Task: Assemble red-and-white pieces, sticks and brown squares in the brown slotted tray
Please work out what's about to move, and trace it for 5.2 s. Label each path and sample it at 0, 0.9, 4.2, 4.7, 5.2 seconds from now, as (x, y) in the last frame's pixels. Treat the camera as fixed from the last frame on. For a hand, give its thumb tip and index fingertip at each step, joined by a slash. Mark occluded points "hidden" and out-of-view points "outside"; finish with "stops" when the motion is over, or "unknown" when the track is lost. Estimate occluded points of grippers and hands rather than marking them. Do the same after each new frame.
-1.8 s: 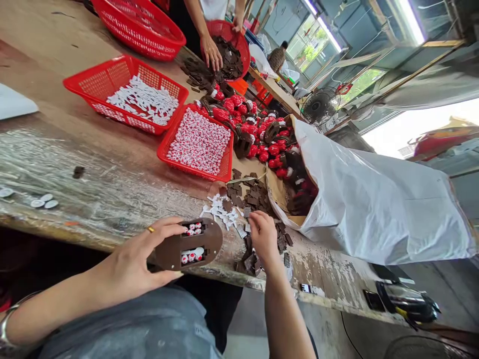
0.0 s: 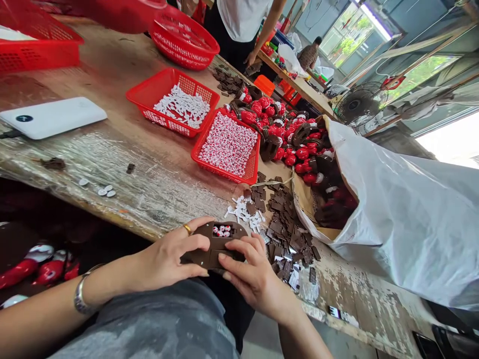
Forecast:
left hand: (199, 263)/(206, 253) (201, 262)/(214, 260) unknown
right hand: (227, 272)/(217, 261) (260, 233)/(258, 226) (273, 204)/(269, 195) (274, 207)/(271, 200) (272, 208)/(269, 207)

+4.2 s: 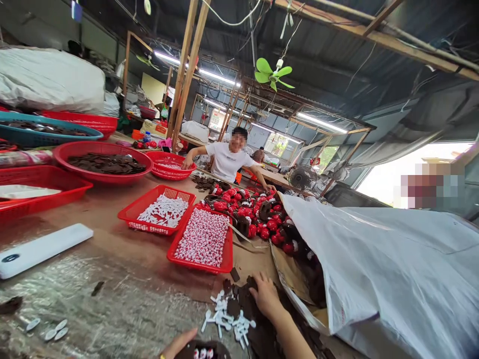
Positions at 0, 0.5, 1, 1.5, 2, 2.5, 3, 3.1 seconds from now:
brown square cover piece: hidden hidden (254, 304) (230, 339) (206, 337) (201, 341) hidden hidden
right hand: (257, 290)/(251, 279) (259, 294)/(254, 286) (250, 296)/(250, 295) (248, 333)/(248, 332) (219, 327)/(215, 334) (210, 347)/(199, 333) (206, 356)/(197, 335) (205, 356)/(195, 333)

